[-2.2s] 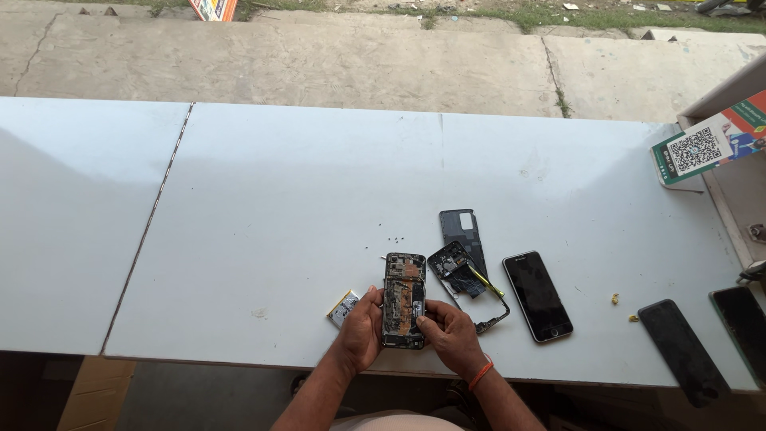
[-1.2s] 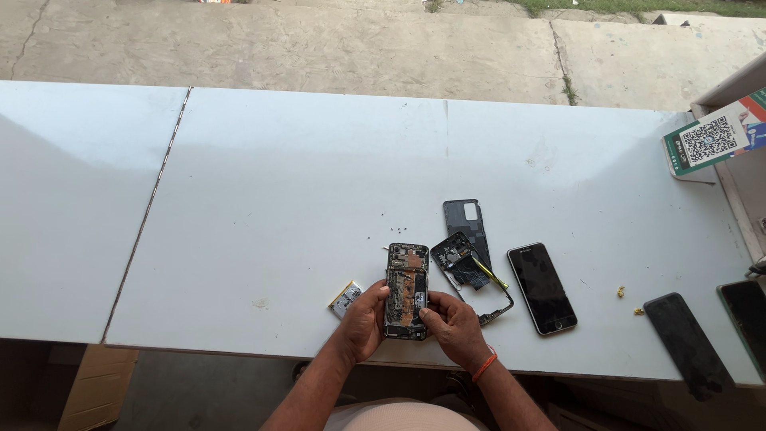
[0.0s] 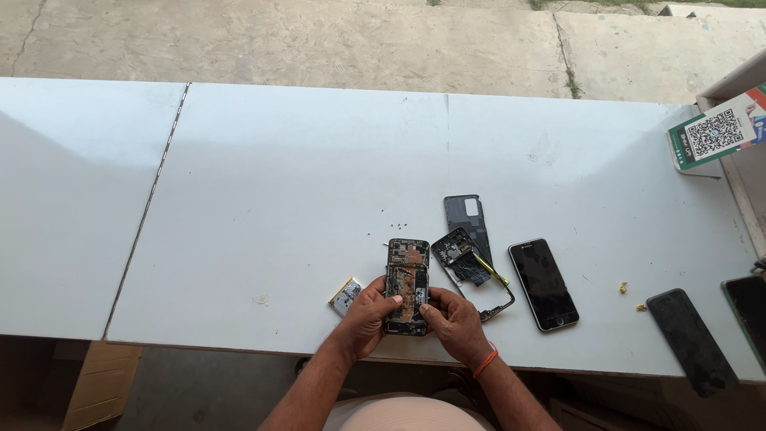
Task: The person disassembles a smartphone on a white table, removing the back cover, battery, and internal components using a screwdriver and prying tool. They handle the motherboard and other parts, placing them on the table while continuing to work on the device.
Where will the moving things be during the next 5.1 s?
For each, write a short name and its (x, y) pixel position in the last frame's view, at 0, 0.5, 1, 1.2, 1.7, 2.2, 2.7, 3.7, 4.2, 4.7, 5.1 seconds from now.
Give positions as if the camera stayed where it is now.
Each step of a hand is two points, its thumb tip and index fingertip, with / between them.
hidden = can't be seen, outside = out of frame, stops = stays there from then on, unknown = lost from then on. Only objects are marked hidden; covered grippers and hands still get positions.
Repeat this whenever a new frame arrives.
opened smartphone chassis with exposed circuitry: (407, 287) (407, 287) (407, 286) (407, 286) (407, 287) (407, 286) (406, 286) (405, 280) (403, 278) (394, 271) (394, 268)
small black speaker module: (405, 328) (405, 328) (405, 327) (405, 327) (405, 328) (406, 328) (404, 327) (411, 317) (407, 318) (403, 312) (402, 308)
left hand: (401, 297)/(404, 279) (401, 297)/(404, 279) (402, 297)/(403, 279) (401, 298)/(403, 278) (402, 298)/(403, 278) (396, 314)/(402, 279) (382, 305)/(404, 280) (388, 285)/(404, 270) (388, 284)/(404, 270) (377, 277)/(394, 262) (379, 276)/(394, 261)
right hand: (425, 307)/(421, 295) (424, 306)/(421, 295) (425, 307)/(421, 295) (424, 306)/(421, 295) (425, 306)/(421, 295) (425, 306)/(421, 295) (424, 306)/(420, 295) (409, 324)/(423, 289) (410, 324)/(417, 307) (407, 329)/(425, 305) (417, 318)/(421, 303)

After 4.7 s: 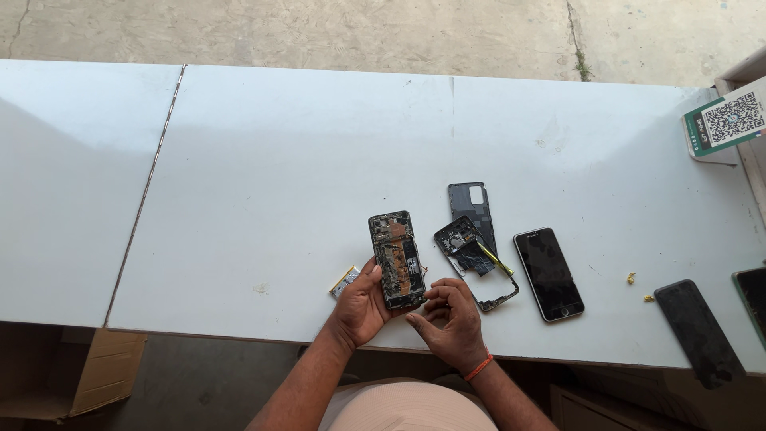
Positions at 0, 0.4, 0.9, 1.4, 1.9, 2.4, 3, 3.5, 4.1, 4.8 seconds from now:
opened smartphone chassis with exposed circuitry: (396, 260) (396, 257) (401, 259) (400, 258) (402, 259) (405, 259) (405, 259) (406, 260) (409, 261) (412, 261)
left hand: (378, 265)/(396, 251) (380, 264)/(396, 250) (384, 265)/(402, 253) (384, 265)/(403, 254) (386, 266)/(403, 253) (390, 268)/(406, 254) (389, 266)/(405, 253) (391, 267)/(407, 255) (394, 269)/(410, 255) (395, 269)/(414, 260)
right hand: (408, 318)/(427, 294) (419, 306)/(423, 292) (408, 312)/(418, 293) (407, 313)/(417, 299) (403, 313)/(406, 293) (406, 302)/(407, 296) (410, 306)/(411, 288) (408, 301)/(405, 292) (411, 304)/(406, 300) (421, 302)/(415, 298)

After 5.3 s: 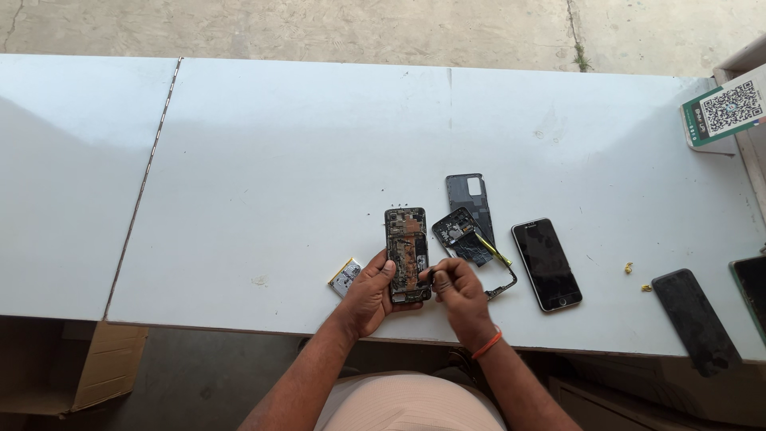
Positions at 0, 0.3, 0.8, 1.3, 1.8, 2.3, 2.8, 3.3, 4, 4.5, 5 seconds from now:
opened smartphone chassis with exposed circuitry: (407, 255) (403, 253) (400, 251) (399, 251) (399, 251) (401, 251) (404, 253) (404, 253) (409, 256) (421, 266) (418, 268)
small black speaker module: (431, 275) (452, 272) (450, 275) stops
left hand: (390, 260)/(408, 248) (386, 258)/(403, 247) (383, 256)/(400, 245) (383, 255)/(399, 244) (382, 255)/(398, 243) (383, 255)/(399, 243) (387, 259)/(403, 245) (386, 259)/(403, 247) (391, 261)/(408, 250) (403, 272)/(419, 261) (400, 270)/(418, 262)
right hand: (437, 272)/(434, 272) (462, 267)/(460, 262) (446, 295)/(453, 288) (455, 301)/(452, 287) (458, 307)/(453, 300) (449, 311)/(445, 306) (449, 312)/(445, 307) (449, 311)/(445, 307) (441, 270)/(444, 255) (442, 249)/(439, 253) (447, 263)/(438, 255)

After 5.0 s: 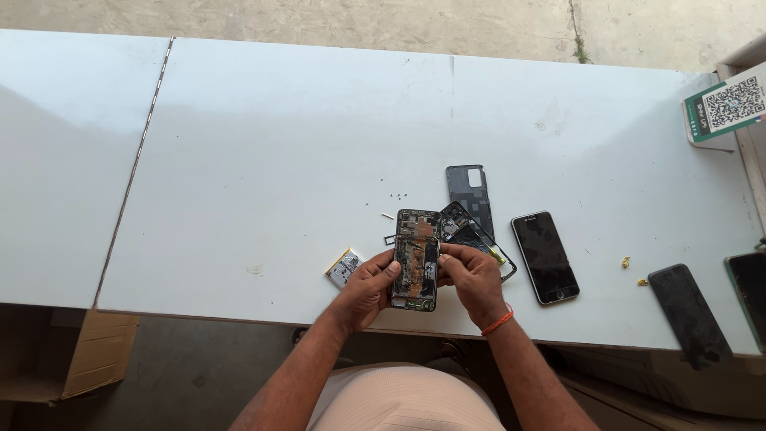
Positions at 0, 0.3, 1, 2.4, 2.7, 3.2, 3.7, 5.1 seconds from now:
left hand: (397, 262)/(415, 254) (401, 268)/(416, 258) (402, 274)/(414, 261) (401, 273)/(415, 261) (398, 269)/(412, 258) (399, 268)/(409, 249) (418, 277)/(379, 208) (419, 266)/(396, 218)
right hand: (444, 255)/(435, 247) (435, 255)/(435, 253) (444, 251)/(432, 256) (441, 264)/(430, 257) (444, 275)/(435, 260) (434, 285)/(426, 278) (427, 292)/(421, 282) (420, 298)/(417, 287)

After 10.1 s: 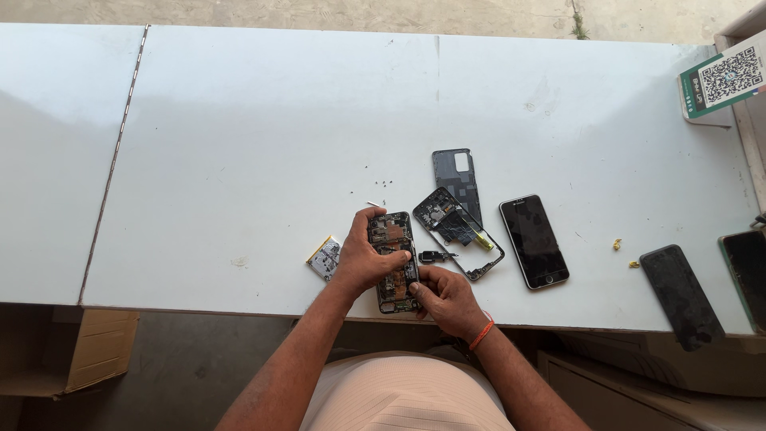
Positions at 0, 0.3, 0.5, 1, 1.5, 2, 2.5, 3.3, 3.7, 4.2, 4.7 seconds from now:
left hand: (406, 256)/(382, 213) (406, 254)/(382, 214) (407, 251)/(382, 215) (408, 247)/(381, 216) (411, 264)/(371, 195) (407, 264)/(377, 201) (407, 260)/(380, 207) (403, 251)/(379, 211) (403, 246)/(381, 214) (366, 227)/(376, 211) (378, 233)/(384, 231)
right hand: (412, 286)/(407, 277) (412, 287)/(406, 278) (411, 288)/(406, 278) (413, 285)/(404, 280) (416, 281)/(405, 276) (412, 283)/(403, 275) (410, 284)/(402, 276) (409, 284)/(402, 275) (409, 286)/(401, 278) (422, 271)/(406, 272) (426, 273)/(408, 275)

